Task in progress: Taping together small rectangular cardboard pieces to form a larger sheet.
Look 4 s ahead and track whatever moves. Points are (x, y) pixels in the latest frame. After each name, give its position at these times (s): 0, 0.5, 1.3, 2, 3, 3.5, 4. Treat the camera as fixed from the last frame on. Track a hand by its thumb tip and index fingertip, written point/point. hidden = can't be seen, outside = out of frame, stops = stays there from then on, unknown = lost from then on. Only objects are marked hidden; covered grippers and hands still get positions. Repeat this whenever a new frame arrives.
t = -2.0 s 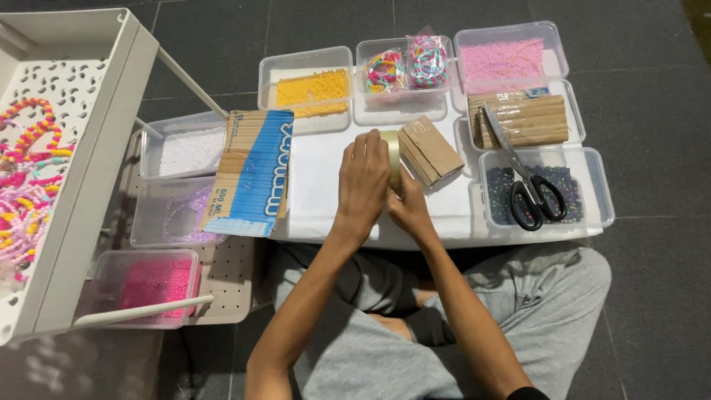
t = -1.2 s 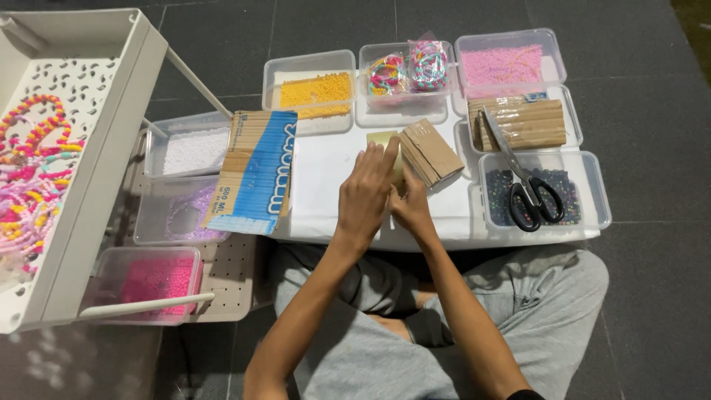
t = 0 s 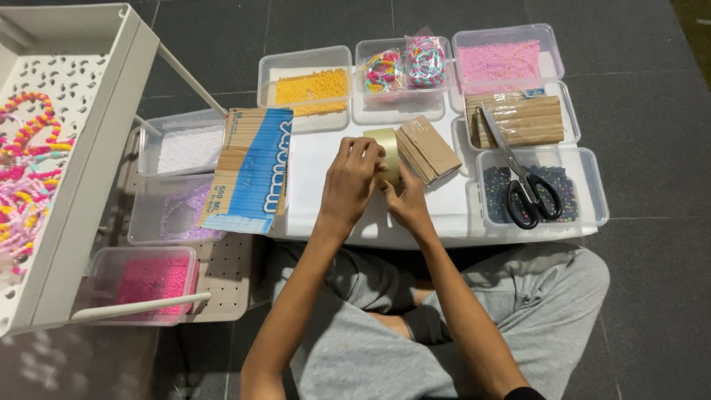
left hand: (381, 165)/(379, 157) (369, 161)/(378, 158) (379, 164)/(397, 147) (381, 159)/(377, 167) (389, 170)/(389, 162) (381, 159)/(382, 152) (380, 165)/(384, 163)

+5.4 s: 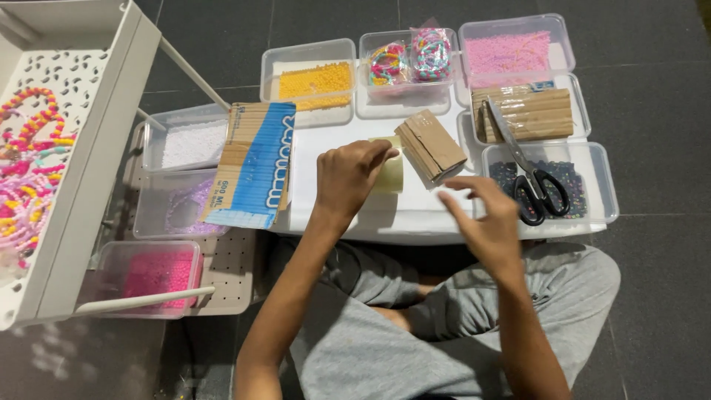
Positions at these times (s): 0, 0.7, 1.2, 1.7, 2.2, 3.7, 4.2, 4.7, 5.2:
roll of clear tape: (387, 166) (386, 166) (379, 164) (371, 172) (380, 177) (388, 183) (393, 179) (379, 171) (353, 168)
black-handled scissors: (528, 171) (524, 173) (543, 180) (474, 177) (468, 185) (455, 177) (456, 164) (491, 150) (533, 164)
left hand: (393, 154)/(389, 149) (389, 158)/(391, 151) (379, 154)/(382, 146) (381, 157)/(385, 155) (389, 154)/(388, 155) (394, 163)/(396, 164) (378, 127)/(377, 126) (359, 187)/(372, 132) (381, 180)/(377, 143)
right hand: (438, 194)/(445, 184) (514, 205)/(543, 176) (508, 217)/(541, 158) (480, 252)/(482, 172) (486, 257)/(477, 180) (459, 222)/(459, 168) (472, 192)/(462, 156) (495, 182)/(502, 144) (531, 195)/(550, 166)

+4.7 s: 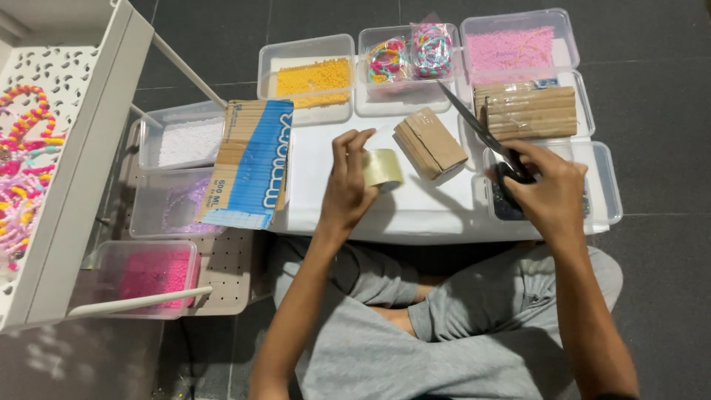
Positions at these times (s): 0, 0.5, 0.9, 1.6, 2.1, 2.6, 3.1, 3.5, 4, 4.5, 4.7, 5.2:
roll of clear tape: (380, 169) (354, 166) (349, 163) stops
black-handled scissors: (495, 148) (539, 162) stops
small folded brown cardboard piece: (430, 144) (430, 144) (430, 144) (423, 139) (425, 158) stops
left hand: (360, 186)/(373, 129) (383, 178)/(378, 140) (384, 182)/(365, 152) (415, 187)/(416, 177) (405, 176)/(403, 167) (410, 175)/(405, 163) (398, 179)/(396, 165) (400, 178)/(394, 161) (404, 177)/(393, 153) (405, 176)/(393, 158) (406, 176)/(393, 157) (403, 182)/(390, 154)
right hand: (499, 181)/(507, 142) (537, 194)/(557, 164) (545, 194)/(564, 172) (410, 168)/(425, 132) (437, 189)/(419, 155) (411, 169)/(414, 172) (414, 164)/(418, 169) (408, 167)/(414, 171) (408, 168)/(414, 169) (405, 163)/(448, 132) (409, 168)/(410, 168) (407, 172)/(398, 171)

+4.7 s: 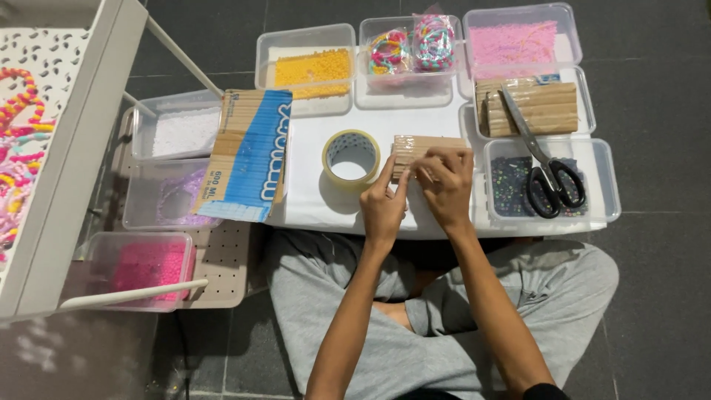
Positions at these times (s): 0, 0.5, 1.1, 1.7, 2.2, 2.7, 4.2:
left hand: (409, 174)/(396, 154) (406, 180)/(394, 152) (399, 173)/(400, 153) (406, 175)/(407, 166) (408, 182)/(417, 170) (405, 181)/(411, 168) (401, 178)/(408, 163)
right hand: (412, 166)/(413, 166) (410, 170)/(401, 169) (408, 176)/(399, 156) (412, 182)/(402, 162) (417, 173)/(409, 152) (412, 174)/(408, 150) (417, 173)/(405, 159)

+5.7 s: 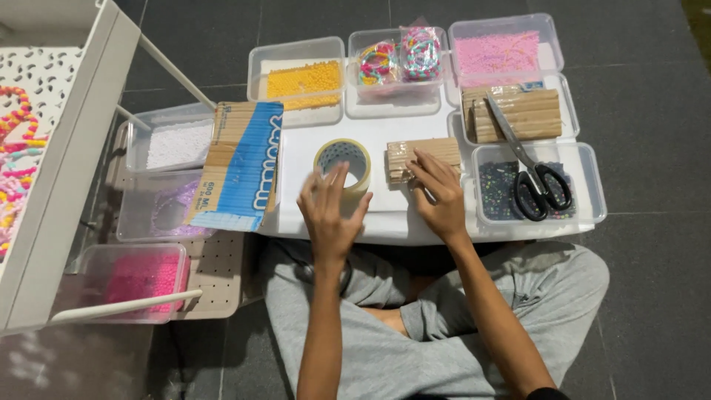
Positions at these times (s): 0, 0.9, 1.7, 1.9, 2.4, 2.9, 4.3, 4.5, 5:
roll of clear tape: (342, 168) (368, 175) stops
left hand: (372, 192)/(351, 167) (370, 196)/(350, 173) (388, 189)/(390, 179) (386, 186)/(386, 180) (383, 188)/(384, 168) (378, 197)/(394, 185) (382, 192)/(371, 180) (379, 192)/(374, 191) (373, 199)/(383, 186)
right hand: (417, 181)/(405, 164) (375, 201)/(373, 193) (378, 201)/(380, 207) (378, 202)/(382, 209) (380, 200)/(379, 205) (383, 202)/(382, 212) (374, 204)/(373, 202) stops

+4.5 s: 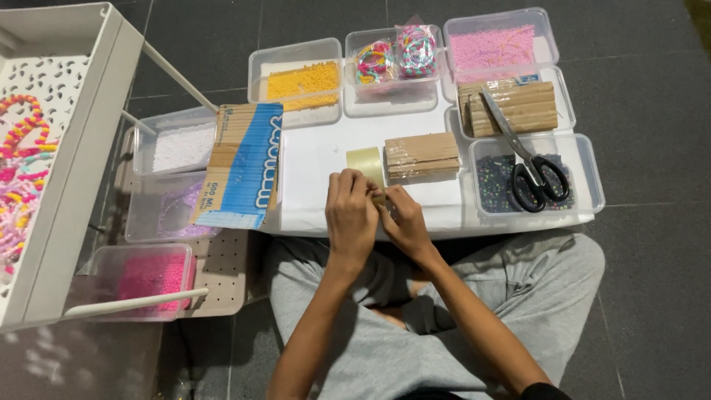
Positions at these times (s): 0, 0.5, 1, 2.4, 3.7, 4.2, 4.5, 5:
left hand: (376, 189)/(372, 188) (371, 196)/(380, 182) (353, 183)/(370, 164) (362, 163)/(360, 161) (356, 162)/(358, 159) (346, 171)/(357, 154) (387, 171)/(378, 162) (381, 162)/(382, 160)

